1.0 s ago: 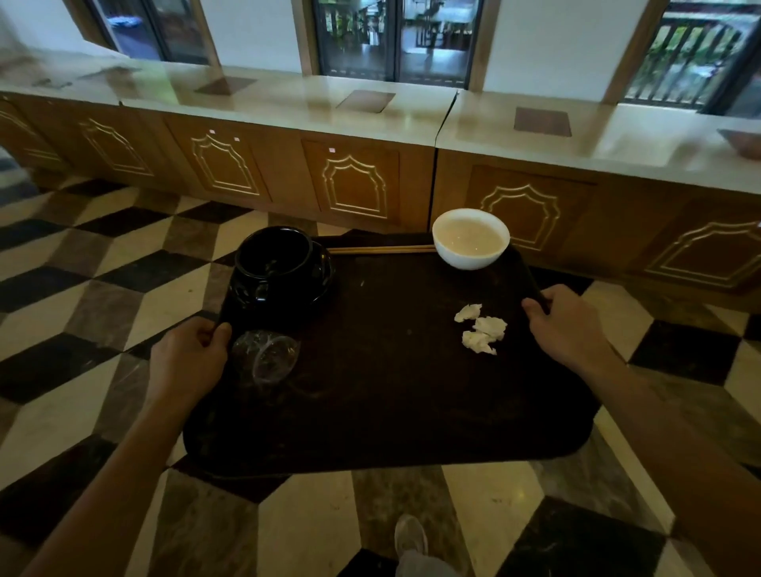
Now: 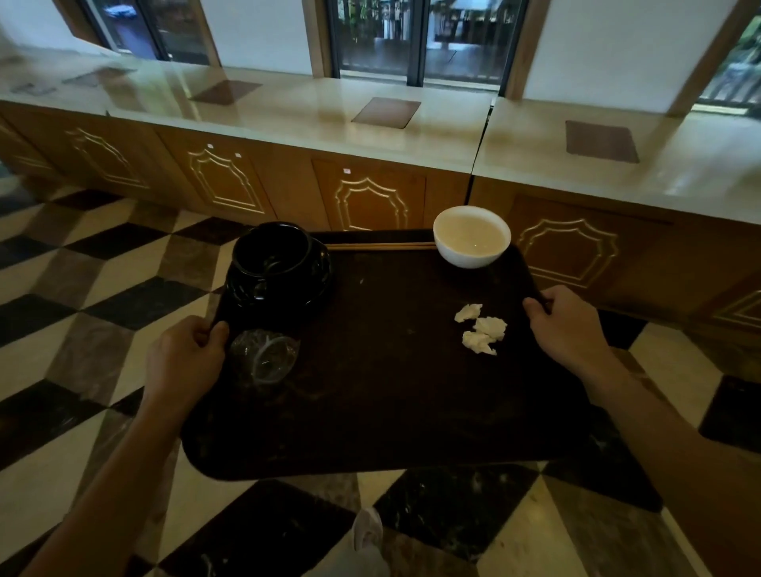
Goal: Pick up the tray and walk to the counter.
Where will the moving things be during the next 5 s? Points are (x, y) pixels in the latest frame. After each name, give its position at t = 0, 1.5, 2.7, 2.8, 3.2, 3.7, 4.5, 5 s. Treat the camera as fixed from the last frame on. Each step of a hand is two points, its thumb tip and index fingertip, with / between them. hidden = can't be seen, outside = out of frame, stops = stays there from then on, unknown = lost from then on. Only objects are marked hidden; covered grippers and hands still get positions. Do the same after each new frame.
black serving tray with dishes: (388, 353) (380, 181) (353, 116) (357, 111) (370, 96) (370, 84) (364, 83) (378, 104)
left hand: (224, 320)/(222, 337) (286, 165)/(284, 173) (285, 95)/(284, 102) (291, 91)/(291, 98) (308, 80)/(307, 87) (315, 67)/(313, 74) (321, 69)/(319, 74) (336, 95)/(335, 99)
right hand: (528, 295)/(535, 296) (461, 148)/(466, 154) (420, 101)/(424, 106) (423, 96)/(427, 100) (432, 79)/(435, 85) (425, 71)/(430, 77) (415, 78)/(419, 84) (426, 102)/(428, 107)

